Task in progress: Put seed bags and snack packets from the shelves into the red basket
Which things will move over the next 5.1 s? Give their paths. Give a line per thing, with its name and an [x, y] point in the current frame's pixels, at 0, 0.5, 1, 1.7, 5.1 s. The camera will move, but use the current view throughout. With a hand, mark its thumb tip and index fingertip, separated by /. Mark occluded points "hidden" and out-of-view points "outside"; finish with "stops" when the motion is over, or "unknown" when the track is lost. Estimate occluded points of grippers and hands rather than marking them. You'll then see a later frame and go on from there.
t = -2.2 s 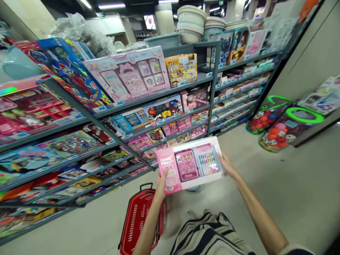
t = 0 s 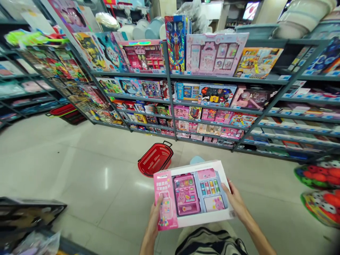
pink and white vending machine toy box: [192, 195] [195, 199] [207, 157] [201, 68] [183, 92]
left hand: [164, 196]/[166, 199] [153, 191]/[163, 190] [171, 155]/[174, 153] [177, 77]/[175, 71] [179, 95]/[173, 92]
right hand: [221, 185]/[221, 178] [237, 193]/[234, 189] [251, 165]/[244, 160] [230, 75]/[231, 70] unknown

